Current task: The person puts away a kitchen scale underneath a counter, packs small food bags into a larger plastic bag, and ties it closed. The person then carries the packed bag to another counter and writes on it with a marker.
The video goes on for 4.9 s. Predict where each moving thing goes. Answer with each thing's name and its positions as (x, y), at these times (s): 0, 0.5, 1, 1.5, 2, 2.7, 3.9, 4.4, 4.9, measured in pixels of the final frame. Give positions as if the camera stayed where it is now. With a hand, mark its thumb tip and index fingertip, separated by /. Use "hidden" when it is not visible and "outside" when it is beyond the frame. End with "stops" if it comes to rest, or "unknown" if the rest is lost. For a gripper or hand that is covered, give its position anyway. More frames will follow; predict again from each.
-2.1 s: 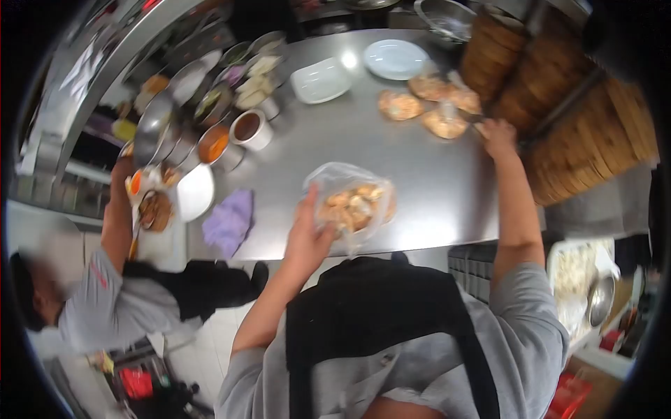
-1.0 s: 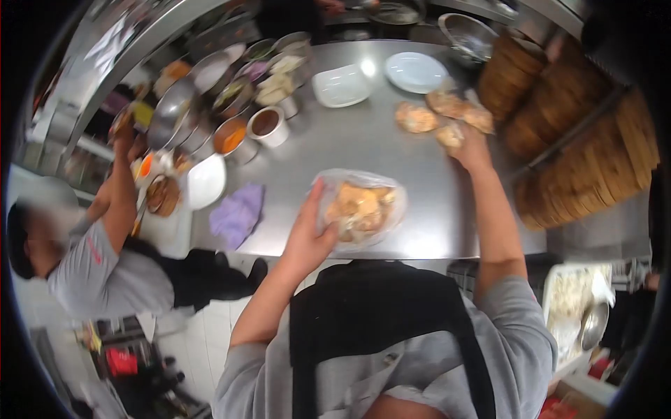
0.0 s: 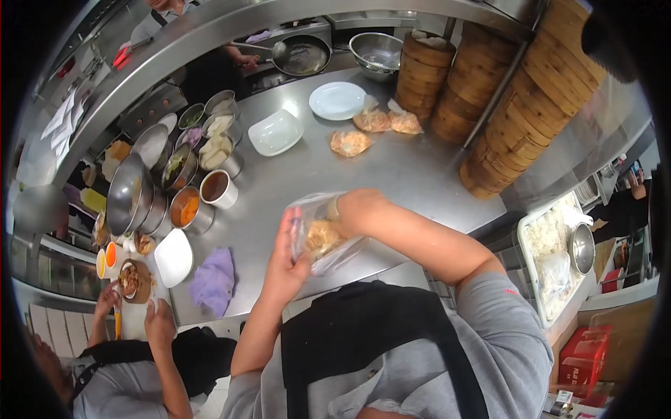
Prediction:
large clear plastic bag: (325, 233) (326, 228) (326, 217) (317, 224) (320, 237) (320, 232) (312, 243) (329, 237) (323, 235)
small bag of orange food: (349, 142) (341, 148) (313, 226) hidden hidden hidden hidden hidden hidden
small bag of orange food: (371, 120) (371, 120) (371, 120) (363, 116) (351, 178) (334, 226) hidden hidden hidden
small bag of orange food: (405, 123) (405, 123) (405, 123) (405, 123) (405, 123) (396, 122) (320, 239) hidden hidden
left hand: (307, 255)/(287, 206) (302, 256)/(274, 211) (305, 253)/(285, 203) (280, 238)/(244, 202) (302, 197)/(291, 191) (293, 223)/(274, 190) (308, 248)/(305, 233) (262, 234)/(264, 223) (178, 243)/(166, 220)
right hand: (346, 213)/(349, 209) (338, 140)/(339, 132) (304, 257)/(302, 250) (359, 115)/(367, 103) (366, 171)/(368, 147) (396, 111)/(403, 98) (332, 228)/(336, 222) (369, 170)/(361, 162) (383, 137)/(369, 123)

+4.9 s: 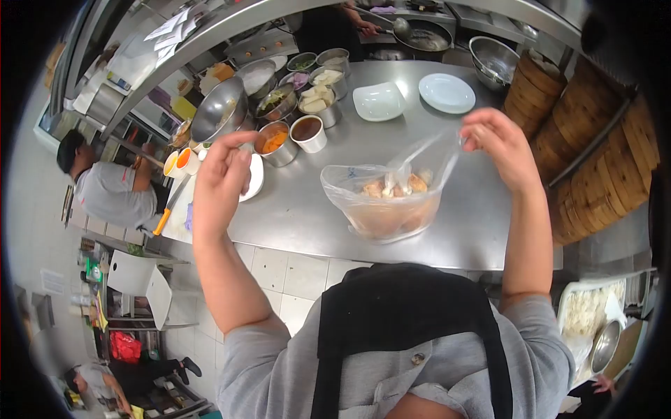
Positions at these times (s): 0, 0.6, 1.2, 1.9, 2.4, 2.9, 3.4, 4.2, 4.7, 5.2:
large clear plastic bag: (388, 199) (385, 195) (372, 208) (380, 210) (379, 217) (376, 227) (376, 221) (382, 212) (392, 214) (384, 229)
left hand: (254, 156)/(251, 135) (349, 161)/(363, 162) (341, 161)/(353, 158) (380, 175)/(385, 172) (376, 183)/(384, 184) (363, 197)/(361, 186) (371, 196)/(364, 184) (374, 176)/(372, 181) (375, 178)/(372, 182) (372, 170)/(379, 183)
right hand: (474, 133)/(466, 117) (409, 154)/(390, 156) (397, 150)/(396, 165) (364, 174)/(370, 162) (387, 167)/(384, 167) (375, 172)/(374, 174) (382, 197)/(368, 179) (401, 233)/(414, 237) (404, 233)/(412, 234) (400, 197)/(409, 212)

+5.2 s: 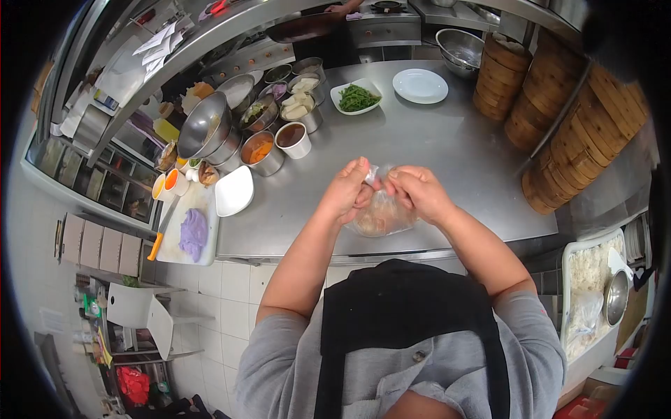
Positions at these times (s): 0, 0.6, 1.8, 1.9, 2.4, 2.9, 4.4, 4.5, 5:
large clear plastic bag: (382, 207) (382, 200) (376, 200) (377, 201) (391, 196) (379, 197) (384, 201) (386, 204) hidden
left hand: (362, 158)/(369, 169) (370, 161)/(368, 173) (383, 177)/(378, 176) (385, 185)/(379, 180) (381, 177)/(379, 170) (371, 177)/(375, 182) (373, 157)/(388, 167) (388, 169)/(395, 179) unknown
right hand: (392, 177)/(402, 191) (398, 180)/(406, 193) (391, 175)/(389, 171) (390, 170)/(390, 170) (385, 162)/(385, 165) (391, 183)/(390, 166) (386, 99)/(390, 102) (378, 92)/(382, 101) (379, 107)/(379, 113)

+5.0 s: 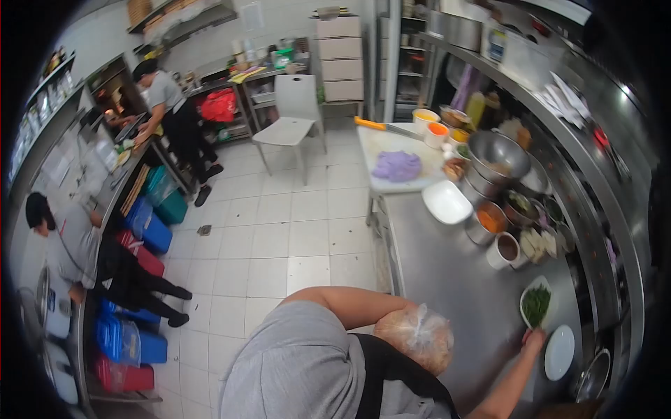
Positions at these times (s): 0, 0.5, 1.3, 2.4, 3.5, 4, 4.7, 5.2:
large clear plastic bag: hidden hidden hidden (127, 185) (113, 182) stops
square white dish for green vegetables: (536, 303) (408, 262) (208, 150) (115, 170) (111, 174) stops
right hand: (539, 322)/(534, 324) (432, 288)/(425, 298) (219, 144)/(219, 148) (119, 163)/(120, 166) (111, 168)/(110, 175) (110, 173)/(108, 175) (107, 170)/(109, 171) (100, 168)/(102, 170)

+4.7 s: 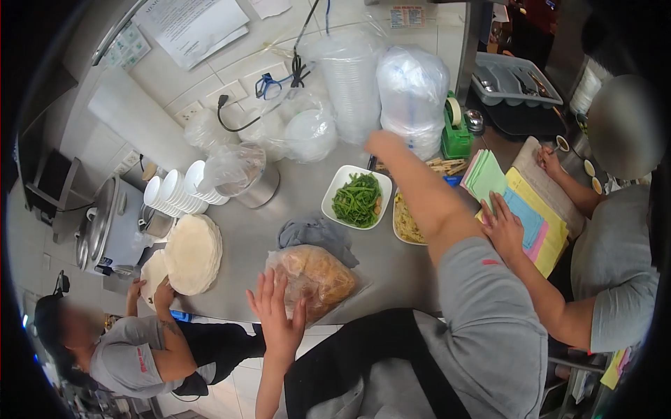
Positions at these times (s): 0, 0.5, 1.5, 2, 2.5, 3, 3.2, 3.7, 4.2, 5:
large clear plastic bag: (311, 282) (311, 282) (311, 282) (311, 282) (311, 282) (311, 282) (311, 282) (304, 288) (307, 283) (297, 292)
black marker: (372, 160) (350, 136) (334, 296) (310, 290) (274, 279) (278, 281) (297, 292) (350, 280) (295, 287) (305, 245)
black marker cap: (367, 131) (361, 120) (329, 294) (344, 274) (288, 314) (284, 317) (269, 314) (238, 307) (254, 298) (252, 301)
left hand: (303, 300)/(283, 274) (285, 309)/(282, 295) (326, 328)/(329, 327) (309, 322)/(313, 310) (265, 299)/(292, 298) (263, 295)/(285, 304) (280, 306)/(299, 323) (272, 313)/(257, 296) (296, 318)/(262, 284) (291, 321)/(260, 286)
right hand: (369, 144)/(374, 145) (349, 125)/(350, 135) (312, 298)/(313, 300) (337, 272)/(335, 280) (341, 286)/(298, 323) (334, 295)/(339, 289) (314, 307)/(316, 298) (313, 291)/(311, 281) (273, 297)/(276, 290) (280, 262)/(289, 257)

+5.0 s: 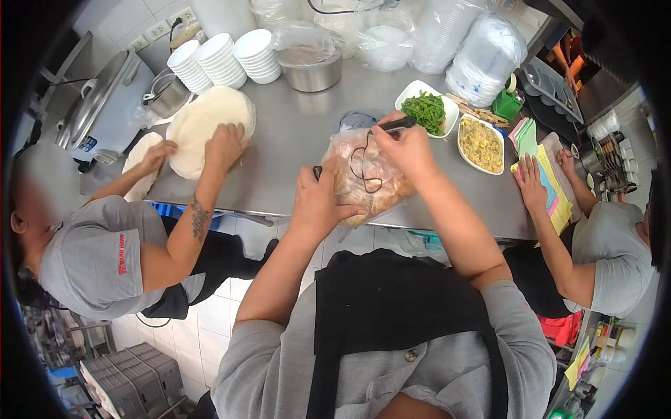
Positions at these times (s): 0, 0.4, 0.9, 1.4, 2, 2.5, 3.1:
large clear plastic bag: (367, 176) (379, 167) (379, 167) (379, 167) (379, 167) (379, 167) (363, 176)
black marker: (393, 126) (445, 151) (497, 143) (497, 161) (492, 176) (523, 118) hidden
black marker cap: (318, 172) (364, 167) (416, 149) (440, 141) (477, 149) (503, 98) hidden
left hand: (358, 206)/(333, 155) (372, 170)/(353, 122) (427, 158)/(422, 123) (433, 124)/(445, 131) (468, 136)/(475, 140) (495, 92)/(504, 104) (331, 189)/(313, 188)
right hand: (376, 129)/(382, 129) (429, 151)/(431, 142) (489, 142)/(486, 137) (483, 160)/(489, 150) (478, 166)/(494, 157) (525, 127)/(531, 109) (503, 65)/(505, 69)

